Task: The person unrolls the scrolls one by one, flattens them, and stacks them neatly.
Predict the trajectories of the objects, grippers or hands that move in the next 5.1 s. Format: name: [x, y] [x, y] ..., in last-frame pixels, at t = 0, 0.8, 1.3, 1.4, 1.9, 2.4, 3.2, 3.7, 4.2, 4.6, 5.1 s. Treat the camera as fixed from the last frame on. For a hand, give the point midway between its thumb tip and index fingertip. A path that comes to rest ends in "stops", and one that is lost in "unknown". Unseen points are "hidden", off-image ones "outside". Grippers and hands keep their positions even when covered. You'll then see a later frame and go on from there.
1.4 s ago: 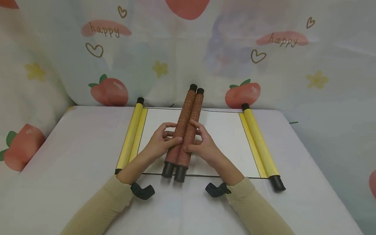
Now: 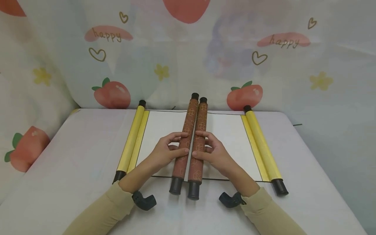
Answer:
right hand: [201, 142] [203, 140] [204, 141] [205, 142] [207, 140] [208, 140] [210, 139] stops

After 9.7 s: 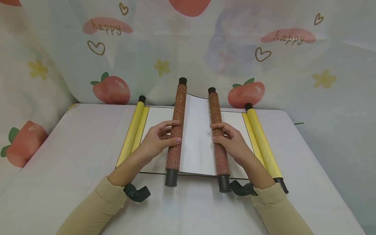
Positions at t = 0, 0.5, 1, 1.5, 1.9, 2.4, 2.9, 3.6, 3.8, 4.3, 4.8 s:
right hand: [219, 132] [216, 134] [219, 134] [218, 135] [221, 133] [221, 133] [224, 132] [227, 132] stops

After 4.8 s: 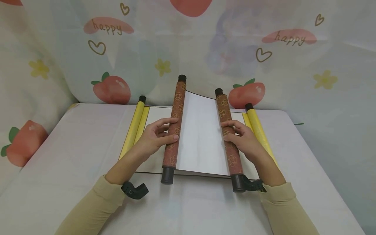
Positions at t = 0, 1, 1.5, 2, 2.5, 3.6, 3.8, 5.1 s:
left hand: [185, 128] [185, 128] [184, 128] [184, 127] [183, 127] [181, 125] [181, 125] [178, 124]
right hand: [229, 131] [229, 131] [232, 128] [234, 126] [236, 126] [236, 127] [236, 127] [238, 126]

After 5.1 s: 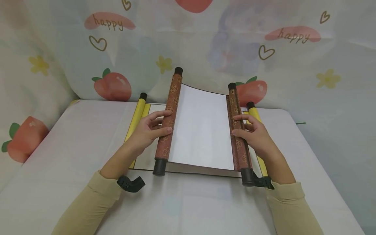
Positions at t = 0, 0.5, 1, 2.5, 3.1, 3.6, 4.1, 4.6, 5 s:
red-brown patterned scroll: [203, 128] [203, 127] [204, 127] [200, 129] [195, 130] stops
left hand: [178, 121] [178, 120] [177, 121] [174, 127] [167, 127] [164, 127] [164, 128] [162, 127] [164, 131]

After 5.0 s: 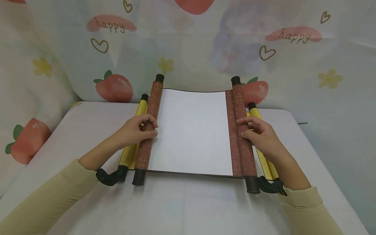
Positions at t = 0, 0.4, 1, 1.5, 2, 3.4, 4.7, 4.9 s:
left hand: [164, 131] [162, 127] [162, 128] [157, 126] [158, 128] [154, 124] stops
right hand: [246, 127] [248, 127] [248, 127] [248, 128] [250, 128] [253, 129] [255, 130] [256, 130]

